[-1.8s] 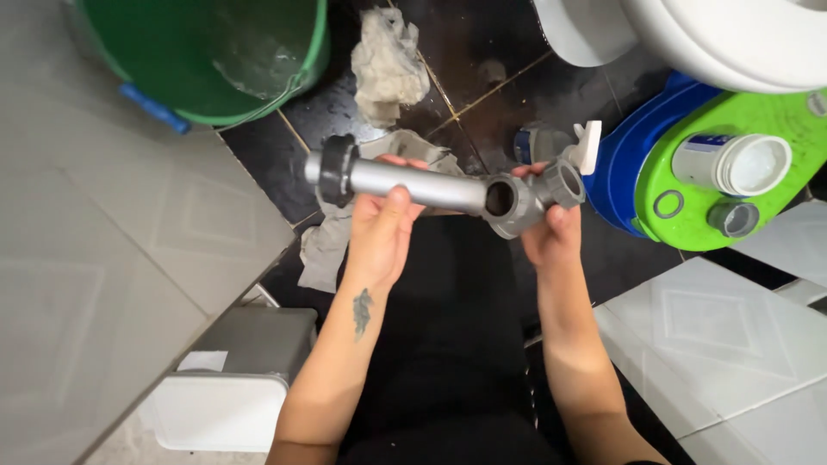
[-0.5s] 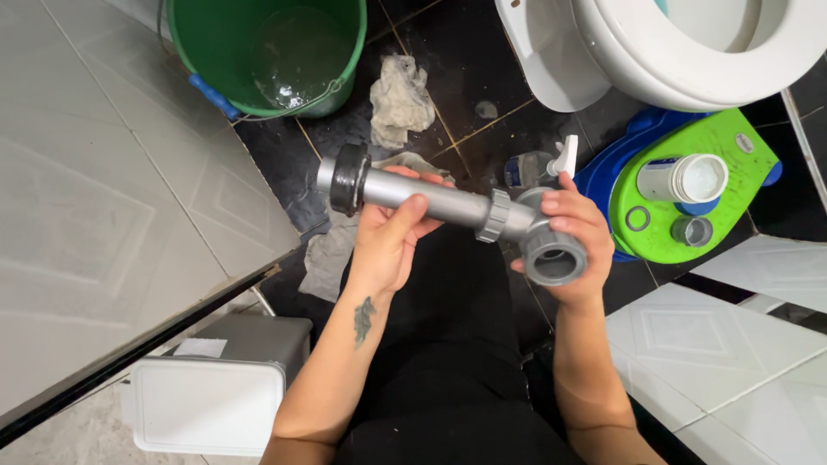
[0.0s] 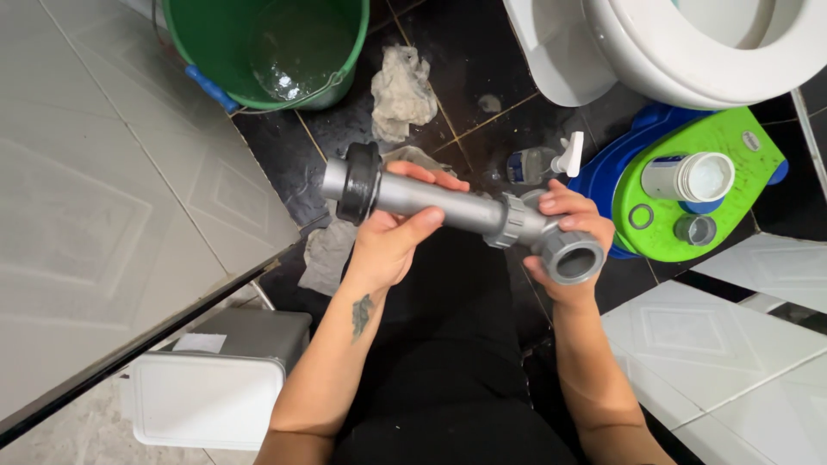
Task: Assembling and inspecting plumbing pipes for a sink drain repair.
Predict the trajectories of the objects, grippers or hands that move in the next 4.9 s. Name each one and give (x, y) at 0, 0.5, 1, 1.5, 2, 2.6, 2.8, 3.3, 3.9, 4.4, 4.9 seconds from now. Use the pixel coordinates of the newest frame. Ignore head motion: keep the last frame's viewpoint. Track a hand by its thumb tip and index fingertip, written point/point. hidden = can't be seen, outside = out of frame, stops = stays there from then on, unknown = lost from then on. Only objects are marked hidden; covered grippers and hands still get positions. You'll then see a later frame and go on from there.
grey straight pipe with black rubber gasket: (411, 196) (395, 186) (420, 195) (431, 196) (427, 196) (446, 166) (427, 176) (408, 198) (415, 200) (437, 206) (338, 178)
grey T-shaped sink trap body: (553, 236) (556, 223) (559, 226) (558, 230) (560, 231) (560, 218) (534, 234) (515, 251) (502, 251) (512, 246) (531, 239)
grey ribbed slip nut: (508, 221) (515, 211) (531, 228) (521, 227) (517, 223) (522, 201) (498, 211) (477, 238) (475, 240) (493, 241) (514, 234)
left hand: (441, 214)/(428, 178) (416, 194)/(407, 171) (418, 192)/(430, 178) (444, 198)/(444, 181) (456, 205)/(442, 180) (443, 233)/(421, 164) (347, 203)/(386, 170) (437, 202)/(428, 183) (460, 218)/(449, 200) (477, 237)/(480, 213) (368, 191)/(368, 161)
right hand: (520, 259)/(565, 222) (552, 246)/(577, 208) (570, 248)/(573, 203) (553, 253)/(569, 206) (543, 248)/(572, 210) (536, 227)/(571, 197) (508, 243)/(546, 218) (495, 264)/(522, 230) (508, 252)/(504, 226) (523, 250)/(513, 219) (543, 250)/(543, 220)

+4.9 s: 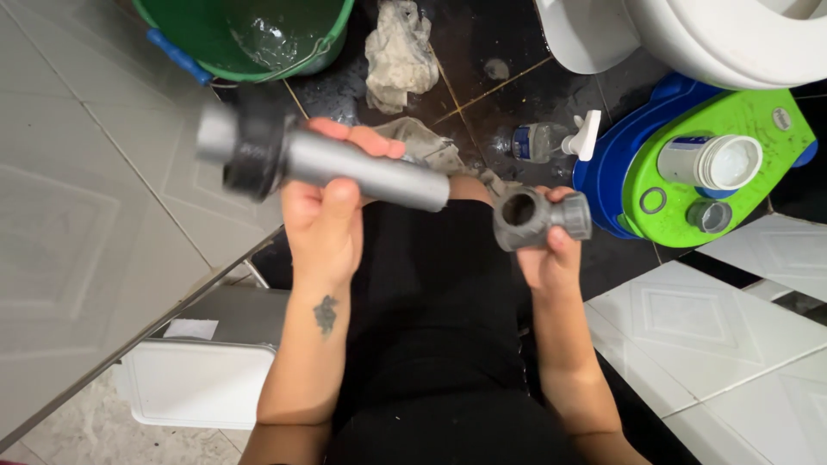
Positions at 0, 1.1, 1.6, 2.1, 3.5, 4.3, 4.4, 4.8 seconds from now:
grey straight pipe with black rubber gasket: (320, 160) (539, 99) outside outside hidden outside outside outside
grey T-shaped sink trap body: (540, 218) (532, 216) (670, 123) outside outside outside outside outside
grey ribbed slip nut: (521, 212) (499, 204) (630, 99) outside outside hidden hidden hidden
left hand: (355, 178)/(356, 138) (518, 167)/(503, 83) outside outside unknown
right hand: (553, 232)/(555, 196) (566, 180)/(530, 175) (723, 58)/(647, 64) outside outside outside outside outside

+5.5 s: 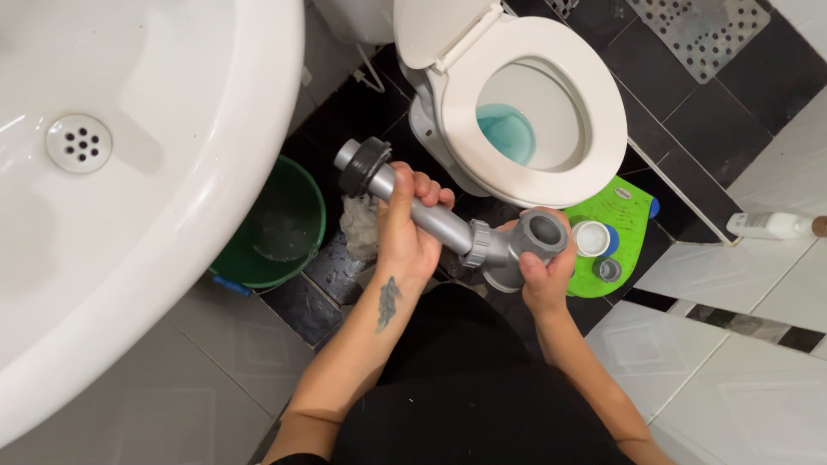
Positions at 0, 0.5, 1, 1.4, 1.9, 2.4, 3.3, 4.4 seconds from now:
grey straight pipe with black rubber gasket: (403, 196) (387, 212) (379, 223) (379, 228) (387, 226) (381, 199) (392, 184) (424, 222)
grey T-shaped sink trap body: (519, 251) (512, 256) (507, 258) (502, 260) (490, 263) (483, 247) (465, 244) (498, 260)
grey ribbed slip nut: (476, 244) (476, 244) (474, 250) (472, 248) (468, 253) (452, 230) (440, 221) (486, 260)
left hand: (398, 172)/(405, 176) (401, 204)/(397, 192) (396, 221)/(395, 206) (402, 220)/(395, 208) (424, 222)/(412, 213) (402, 192)/(401, 184) (408, 164)/(406, 170) (448, 246)/(440, 220)
right hand: (522, 254)/(528, 214) (527, 260)/(522, 222) (533, 258)/(513, 225) (532, 253)/(506, 227) (522, 242)/(488, 231) (508, 226)/(485, 216) (485, 216)/(460, 221) (525, 243)/(490, 211)

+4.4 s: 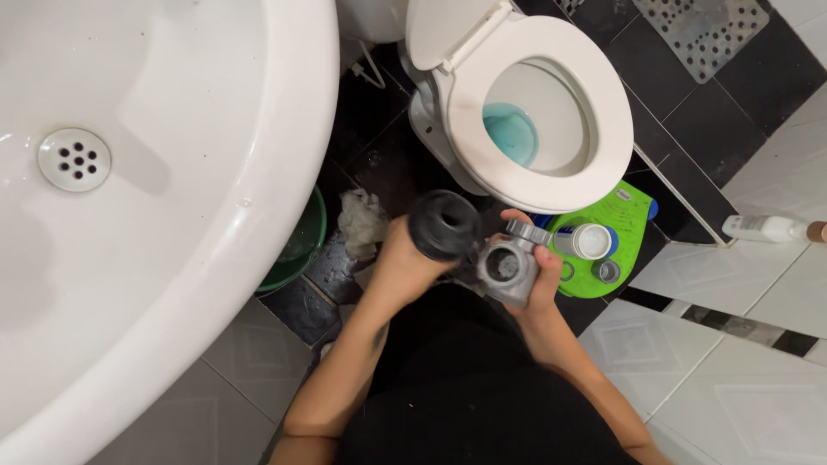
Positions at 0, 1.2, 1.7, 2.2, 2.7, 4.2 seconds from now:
grey straight pipe with black rubber gasket: (443, 227) (394, 235) (403, 244) (406, 238) (403, 229) (405, 248)
grey T-shaped sink trap body: (513, 265) (456, 219) (462, 216) (465, 220) (464, 214) (456, 279)
grey ribbed slip nut: (501, 265) (483, 222) (491, 226) (493, 230) (491, 214) (485, 256)
left hand: (468, 252)/(460, 225) (441, 246)/(427, 189) (448, 247)/(435, 192) (448, 246)/(438, 192) (445, 241)/(429, 184) (430, 276)/(435, 243)
right hand: (542, 249)/(505, 214) (495, 253)/(507, 220) (490, 254)/(493, 247) (495, 267)/(506, 242) (484, 259)/(517, 169) (478, 281)/(457, 234)

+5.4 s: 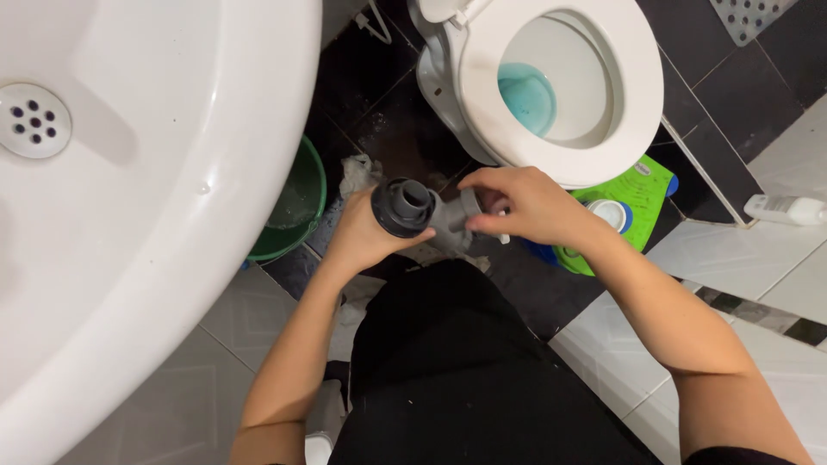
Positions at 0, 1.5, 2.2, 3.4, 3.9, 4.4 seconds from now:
grey straight pipe with black rubber gasket: (403, 209) (388, 234) (389, 241) (374, 251) (380, 239) (380, 232)
grey T-shaped sink trap body: (448, 223) (436, 253) (431, 252) (402, 223) (433, 245) (435, 225)
grey ribbed slip nut: (472, 209) (477, 221) (480, 221) (504, 227) (510, 214) (503, 217)
left hand: (433, 235)/(414, 209) (410, 220)/(416, 211) (402, 212)/(423, 234) (374, 219)/(384, 224) (411, 267)/(415, 217) (415, 252)/(404, 203)
right hand: (471, 227)/(463, 191) (515, 193)/(489, 142) (489, 248)/(475, 225) (506, 254)/(503, 204) (508, 234)/(501, 193) (483, 235)/(489, 194)

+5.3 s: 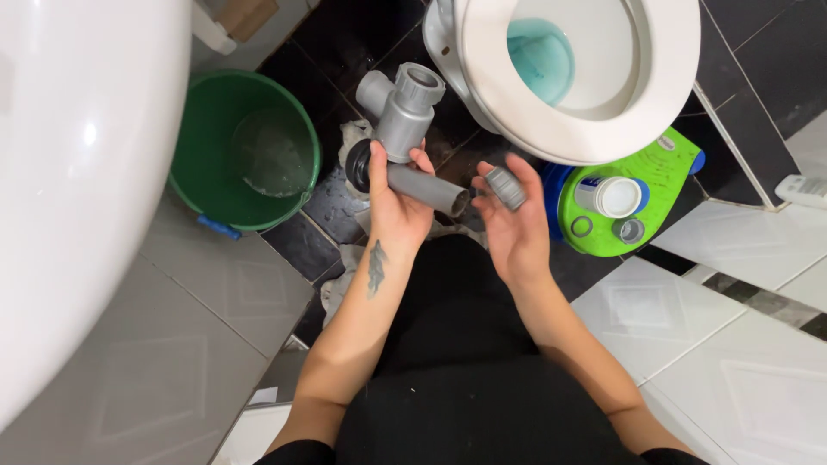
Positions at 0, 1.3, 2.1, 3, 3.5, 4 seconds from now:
grey straight pipe with black rubber gasket: (411, 182) (409, 173) (354, 207) (385, 233) (364, 220) (381, 186)
grey T-shaped sink trap body: (403, 114) (410, 105) (424, 172) (435, 187) (416, 175) (367, 120)
grey ribbed slip nut: (505, 189) (455, 194) (527, 170) (504, 206) (519, 201) (495, 220)
left hand: (371, 145)/(407, 136) (374, 136)/(419, 128) (409, 212)/(378, 155) (418, 223)/(396, 173) (407, 215)/(376, 160) (339, 153)/(382, 144)
right hand: (531, 201)/(511, 160) (447, 232)/(480, 166) (518, 170)/(522, 140) (475, 224)/(476, 209) (488, 221)/(493, 206) (462, 227)/(466, 211)

